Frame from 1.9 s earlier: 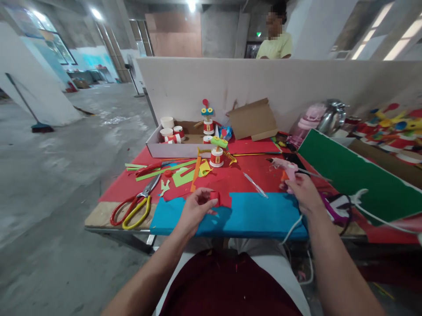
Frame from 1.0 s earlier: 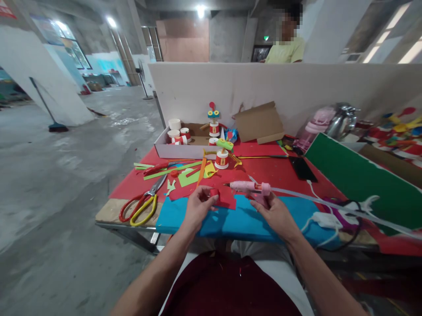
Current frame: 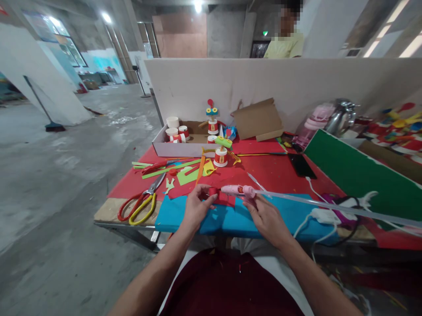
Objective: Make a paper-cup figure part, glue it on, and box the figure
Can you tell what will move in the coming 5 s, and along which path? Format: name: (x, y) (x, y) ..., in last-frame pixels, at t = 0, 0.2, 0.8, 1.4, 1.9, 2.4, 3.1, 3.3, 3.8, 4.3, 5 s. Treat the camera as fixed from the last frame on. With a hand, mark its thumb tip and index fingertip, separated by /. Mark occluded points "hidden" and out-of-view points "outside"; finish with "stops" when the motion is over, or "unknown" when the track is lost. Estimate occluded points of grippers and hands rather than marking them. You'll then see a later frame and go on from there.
pink hot glue gun: (239, 190) (239, 192) (239, 193) (263, 178) (274, 180) stops
small red paper roll: (213, 192) (213, 192) (212, 192) (213, 194) (215, 197) (217, 196) (220, 197) (226, 202) (239, 206) (244, 205) (244, 211)
scissors with red and yellow handles: (143, 200) (143, 200) (143, 200) (143, 200) (143, 200) (143, 200) (143, 200) (143, 200) (146, 199) (138, 207) (211, 244)
left hand: (218, 194)/(212, 188) (218, 194)/(212, 189) (217, 193)/(211, 188) (215, 192)/(209, 189) (218, 196)/(212, 191) (218, 193)/(210, 189) (222, 202)/(215, 189) (225, 209)/(224, 194) (141, 205)/(142, 202) (142, 220)/(139, 214) (203, 248)/(205, 241)
right hand: (245, 202)/(240, 194) (245, 202)/(239, 194) (245, 204)/(239, 198) (262, 186)/(263, 185) (276, 183)/(280, 185) (227, 199)/(221, 189) (233, 198)/(232, 193) (224, 204)/(227, 199) (237, 213)/(243, 199) (251, 206)/(249, 202) (248, 208)/(249, 207)

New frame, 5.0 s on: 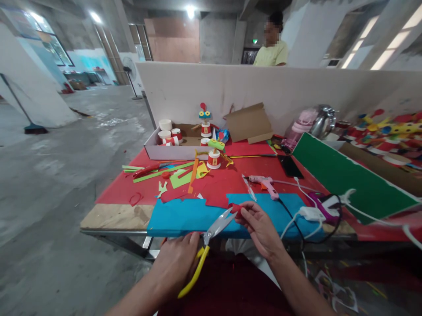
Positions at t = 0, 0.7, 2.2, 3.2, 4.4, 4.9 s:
scissors with red and yellow handles: (204, 246) (205, 245) (214, 245) stops
left hand: (196, 250)/(199, 243) (194, 255)/(199, 247) (207, 260)/(209, 250) (207, 261)/(209, 251) (207, 259)/(209, 252) (205, 258)/(207, 252)
right hand: (240, 208)/(241, 207) (238, 209)/(241, 207) (239, 212)/(242, 210) (237, 213)/(239, 209) (234, 216)/(234, 209) (236, 214)/(235, 209)

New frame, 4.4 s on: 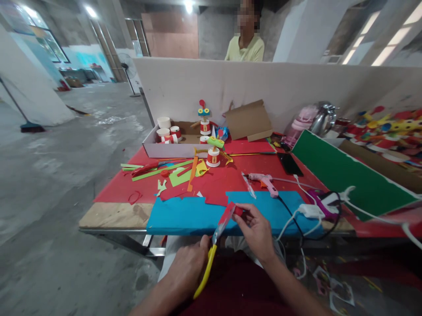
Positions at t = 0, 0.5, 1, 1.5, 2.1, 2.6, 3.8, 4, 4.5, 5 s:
small red paper roll: (237, 211) (236, 212) (235, 212) (234, 213) (243, 206) (243, 205) (240, 207) (237, 193) (232, 161) (235, 161)
scissors with red and yellow handles: (214, 244) (212, 244) (212, 245) (212, 245) (207, 246) (212, 245) (211, 235) (203, 212) (211, 172) (215, 174)
thin red paper strip: hidden hidden hidden (224, 219) (233, 205) (233, 204) (224, 207) (218, 190) (216, 216) (216, 216)
left hand: (207, 257)/(209, 249) (205, 255)/(207, 249) (206, 259)/(208, 251) (206, 261)/(208, 254) (200, 257)/(203, 251) (202, 258)/(206, 246) (204, 249)/(205, 243) (199, 226)/(197, 225) (206, 180)/(204, 177) (207, 184)/(208, 180)
right hand: (234, 214)/(234, 206) (236, 212)/(235, 207) (235, 212)/(235, 208) (233, 214)/(233, 210) (243, 208)/(247, 202) (243, 209)/(247, 203) (239, 212)/(242, 205) (242, 193)/(242, 188) (237, 157)/(234, 158) (240, 159)/(238, 157)

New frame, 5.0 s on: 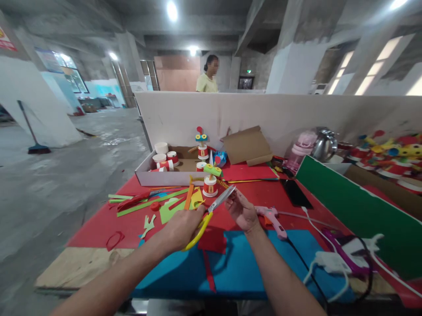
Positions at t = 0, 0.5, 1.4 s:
scissors with red and yellow handles: (208, 212) (154, 201) (116, 243)
left hand: (200, 224)/(202, 217) (153, 215)/(147, 209) (204, 186)/(201, 176)

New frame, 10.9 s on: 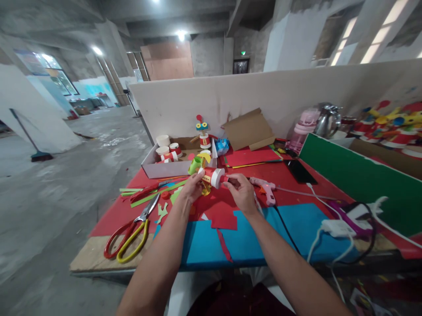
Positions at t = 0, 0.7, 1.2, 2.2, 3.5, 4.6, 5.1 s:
paper-cup figure with green head: (208, 175) (208, 175) (208, 175) (206, 172) (188, 140) (190, 142) (195, 144)
left hand: (206, 170)/(206, 173) (206, 170)/(206, 173) (206, 171)/(206, 173) (206, 168)/(203, 170) (193, 142)/(187, 137) (190, 139)/(183, 128) (199, 131)/(195, 132)
right hand: (225, 181)/(226, 178) (225, 182)/(226, 179) (225, 182)/(226, 179) (222, 183)/(225, 174) (221, 188)/(217, 191) stops

